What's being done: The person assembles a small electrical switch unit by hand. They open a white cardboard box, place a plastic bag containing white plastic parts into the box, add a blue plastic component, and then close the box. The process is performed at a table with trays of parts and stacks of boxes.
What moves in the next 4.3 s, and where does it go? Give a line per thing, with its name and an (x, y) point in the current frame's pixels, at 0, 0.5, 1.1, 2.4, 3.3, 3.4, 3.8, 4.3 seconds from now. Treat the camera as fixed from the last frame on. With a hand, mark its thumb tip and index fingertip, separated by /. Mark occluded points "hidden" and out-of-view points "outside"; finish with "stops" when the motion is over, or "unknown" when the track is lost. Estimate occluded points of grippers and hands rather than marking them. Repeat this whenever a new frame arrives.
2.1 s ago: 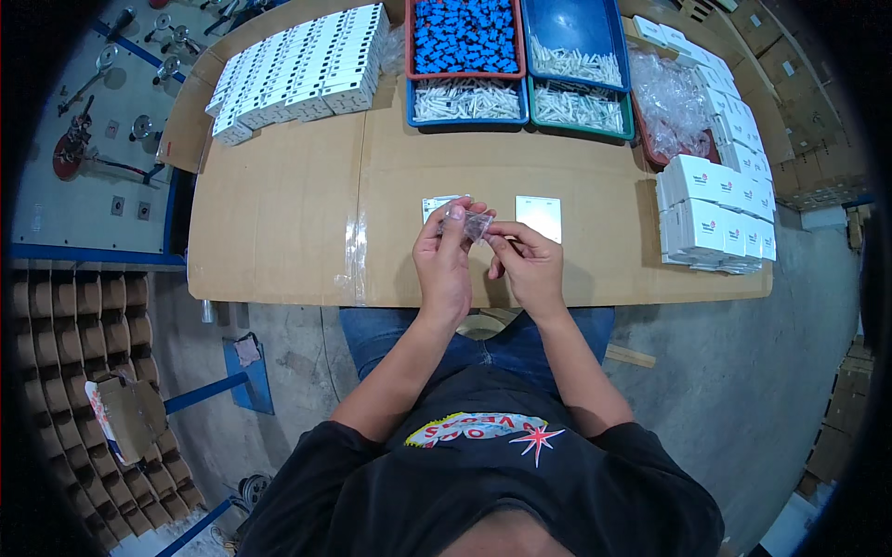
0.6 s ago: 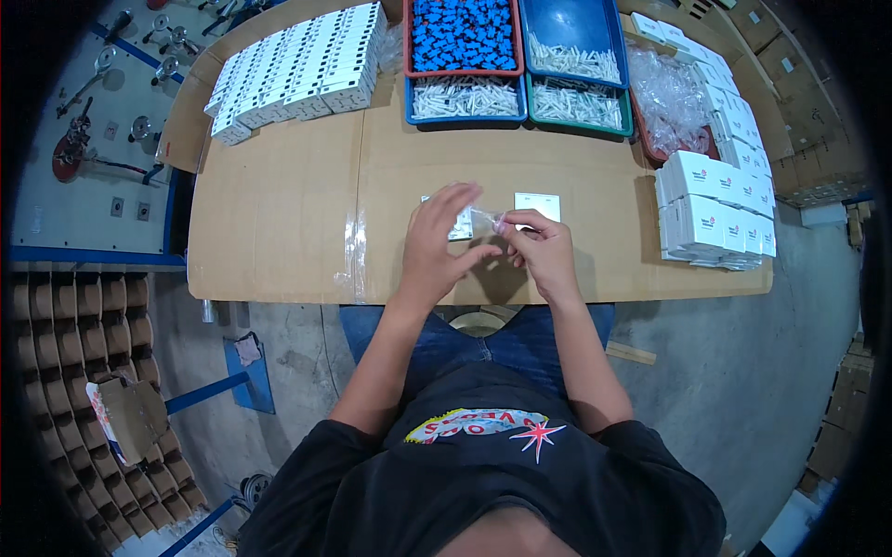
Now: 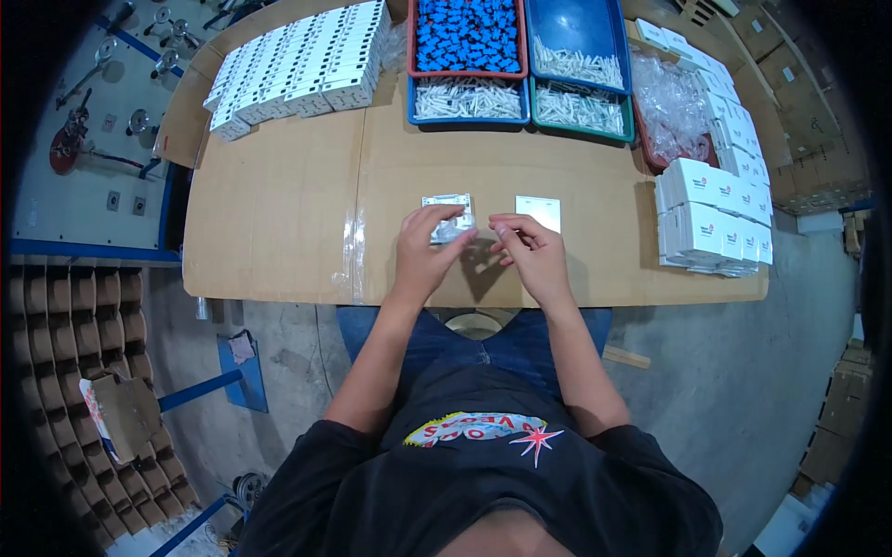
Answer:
small clear zip bag: (475, 230) (416, 210) (418, 213) (428, 212) (423, 224) (423, 224) (422, 227) (414, 211)
left hand: (468, 232)/(459, 212) (426, 208)/(415, 200) (436, 214)/(419, 203) (438, 218)/(424, 199) (436, 226)/(431, 203) (437, 226)/(430, 204) (438, 228)/(432, 205) (423, 210)/(416, 201)
right hand: (501, 228)/(493, 225) (488, 128)/(488, 121) (450, 104)/(445, 104) (440, 192)/(442, 188) (426, 212)/(426, 209) (425, 212)/(425, 212) (423, 218)/(426, 219) (490, 170)/(486, 165)

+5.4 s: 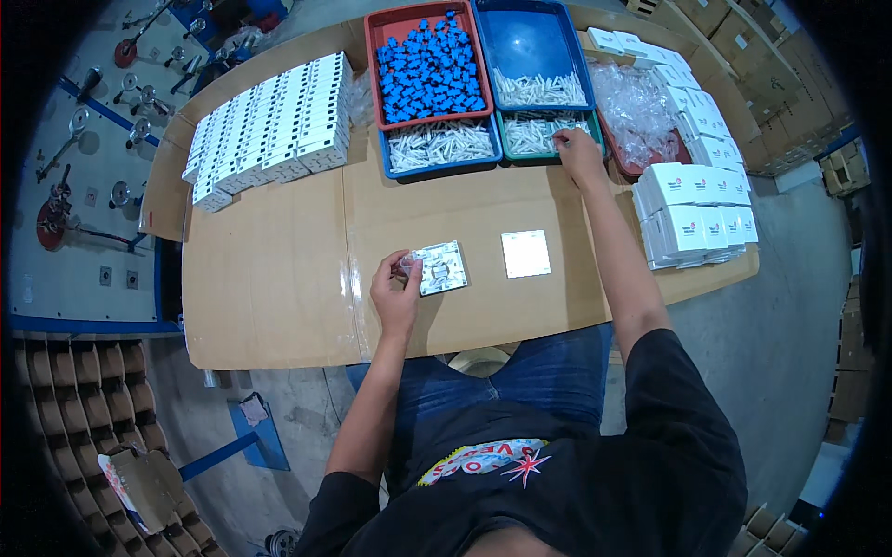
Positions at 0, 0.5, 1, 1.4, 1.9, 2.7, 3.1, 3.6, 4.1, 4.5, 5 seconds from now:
small white plastic part: hidden (559, 129) (467, 218) (420, 258) hidden hidden hidden hidden hidden hidden hidden
small white plastic part: hidden hidden hidden hidden hidden hidden hidden (566, 95) (472, 207) (422, 250) hidden
left hand: (419, 262)/(408, 253) (420, 262)/(407, 251) (431, 267)/(410, 247) (433, 271)/(418, 251) (434, 275)/(421, 254) (411, 261)/(399, 251) (416, 262)/(400, 252) (421, 263)/(404, 249) (422, 263)/(402, 244) (428, 268)/(415, 247) (427, 269)/(416, 247)
right hand: (558, 141)/(559, 140) (563, 128)/(560, 125) (469, 216)/(469, 210) (428, 259)/(428, 254) (416, 270)/(420, 269) (538, 118)/(540, 114) (558, 94)/(558, 91) (566, 94)/(570, 94) (480, 207)/(480, 199) (432, 252)/(431, 247) (428, 256)/(429, 253)

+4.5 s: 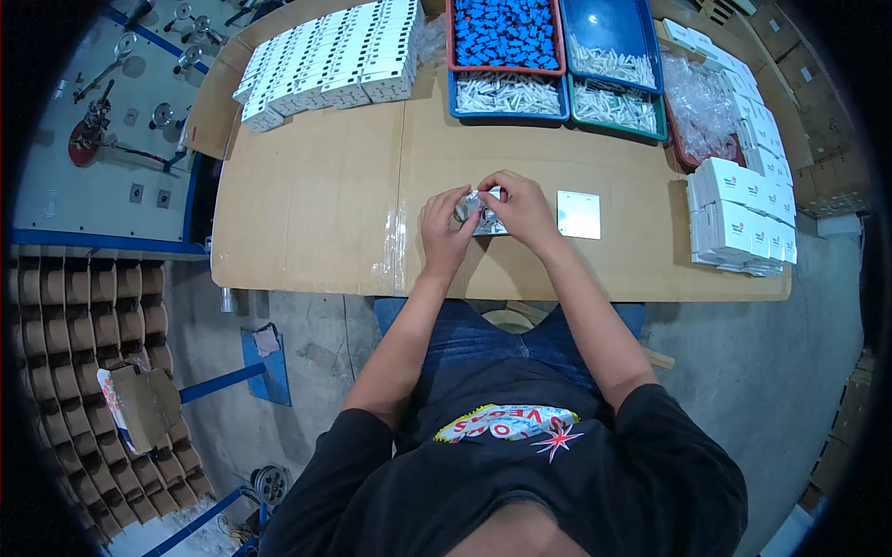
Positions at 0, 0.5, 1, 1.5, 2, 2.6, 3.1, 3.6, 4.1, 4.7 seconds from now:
small clear zip bag: (468, 207) (468, 209) (457, 206) (459, 205) (458, 205) (462, 205) (446, 194) (464, 176) (479, 174) (505, 163)
small white plastic part: hidden hidden hidden hidden (507, 125) (467, 192) hidden hidden hidden hidden
left hand: (478, 212)/(468, 188) (476, 213)/(469, 188) (472, 205)/(460, 186) (473, 204)/(460, 188) (473, 205)/(460, 189) (471, 207)/(460, 188) (447, 192)/(442, 173) (444, 162)/(445, 138) (470, 176)/(477, 170) (478, 174)/(478, 160)
right hand: (485, 195)/(485, 190) (481, 198)/(481, 196) (499, 141)/(501, 140) (508, 106)/(510, 98) (506, 128)/(508, 121) (472, 197)/(473, 192) (487, 185)/(486, 177) (485, 197)/(478, 188) (499, 199)/(494, 175) (517, 183)/(512, 174)

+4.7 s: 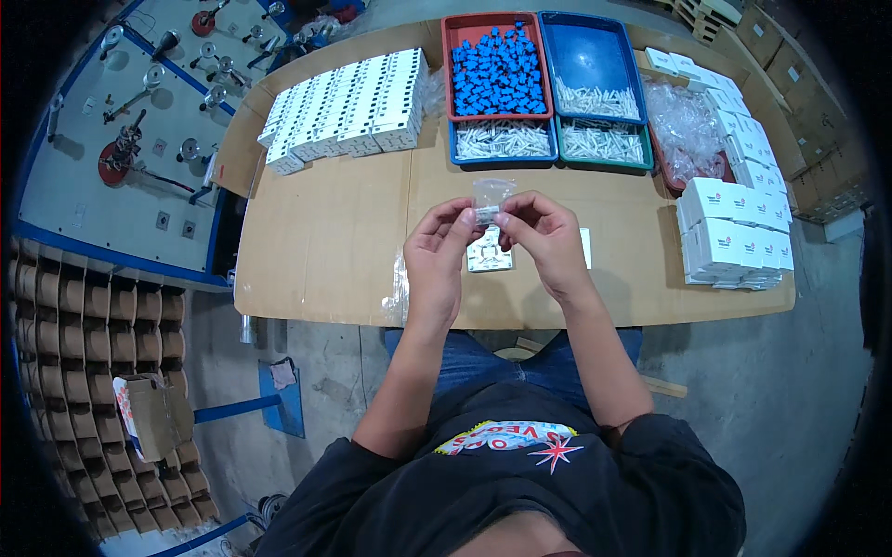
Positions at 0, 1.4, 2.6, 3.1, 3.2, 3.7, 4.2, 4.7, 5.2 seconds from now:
small clear zip bag: (489, 202) (496, 209) (504, 220) (508, 226) (510, 225) (493, 234) (495, 237) (471, 256) (502, 284)
left hand: (465, 213)/(466, 201) (487, 225)/(484, 212) (482, 225)/(494, 222) (492, 230)/(497, 222) (488, 229)/(498, 219) (515, 249)/(491, 204) (506, 243)/(491, 216) (450, 248)/(482, 245) (488, 276)/(517, 280)
right hand: (500, 219)/(496, 211) (514, 217)/(509, 209) (515, 223)/(510, 216) (527, 215)/(518, 205) (529, 213)/(520, 204) (514, 228)/(514, 222) (518, 231)/(504, 227) (587, 181)/(586, 177) (597, 155)/(599, 155)

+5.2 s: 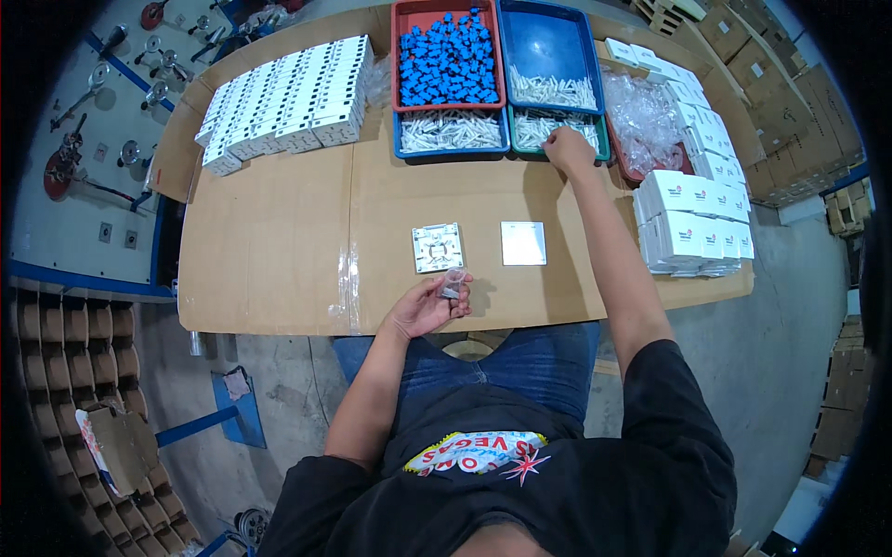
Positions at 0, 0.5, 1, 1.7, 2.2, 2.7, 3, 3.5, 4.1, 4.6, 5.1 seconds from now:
small clear zip bag: (453, 284) (440, 272) (437, 237) (445, 252) (461, 246) (443, 239) (446, 240) (446, 248) stops
small white plastic part: hidden (555, 127) (472, 194) (445, 241) hidden hidden hidden hidden hidden hidden hidden
left hand: (438, 277)/(469, 278) (422, 258)/(462, 265) (402, 226)/(458, 221) (420, 231)/(465, 234) (440, 237)/(467, 234) (427, 236)/(434, 224) (429, 236)/(436, 224) (428, 240)/(430, 228) (434, 242)/(438, 231) (426, 238)/(429, 230) (426, 240)/(427, 232)
right hand: (550, 145)/(552, 145) (555, 128)/(560, 127) (499, 193)/(493, 174) (462, 238)/(461, 226) (478, 244)/(473, 231) (467, 231)/(461, 206) (468, 238)/(464, 225) (466, 236)/(464, 226) (462, 239)/(460, 228) (461, 237)/(460, 226) (458, 243)/(457, 234)

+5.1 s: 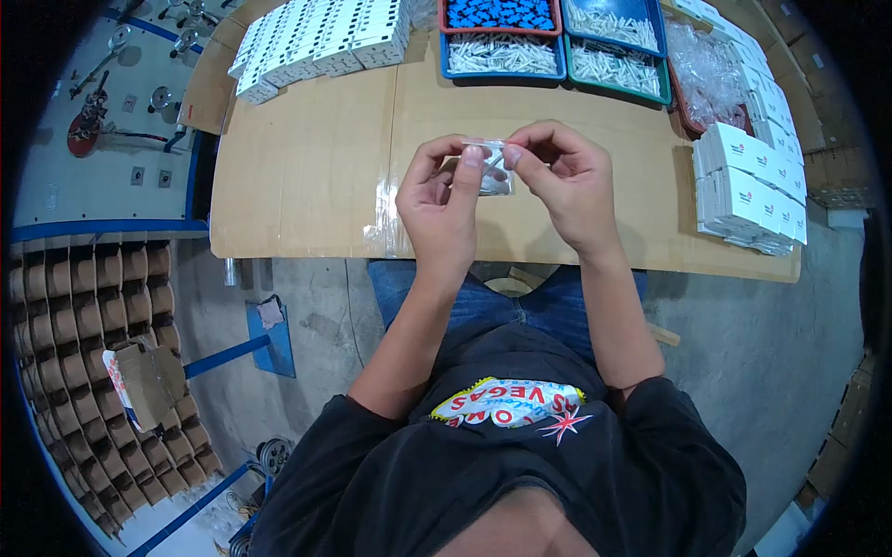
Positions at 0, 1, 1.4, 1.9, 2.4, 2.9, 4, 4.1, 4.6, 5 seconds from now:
square white and metal switch unit: (492, 175) (492, 175) (492, 175) (492, 175) (492, 175) (492, 175) (474, 159) stops
left hand: (470, 149)/(473, 142) (490, 152)/(487, 143) (471, 143)/(484, 137) (474, 165)/(478, 161) (479, 179)/(472, 162) (477, 179)/(474, 163) (477, 176)/(473, 168) (477, 175)/(473, 167) (474, 175)/(472, 169) (472, 176)/(465, 152)
right hand: (507, 155)/(506, 147) (505, 154)/(502, 151) (508, 151)/(503, 145) (507, 176)/(496, 158) (500, 181)/(498, 171) (500, 181)/(501, 174) (503, 173)/(499, 167) stops

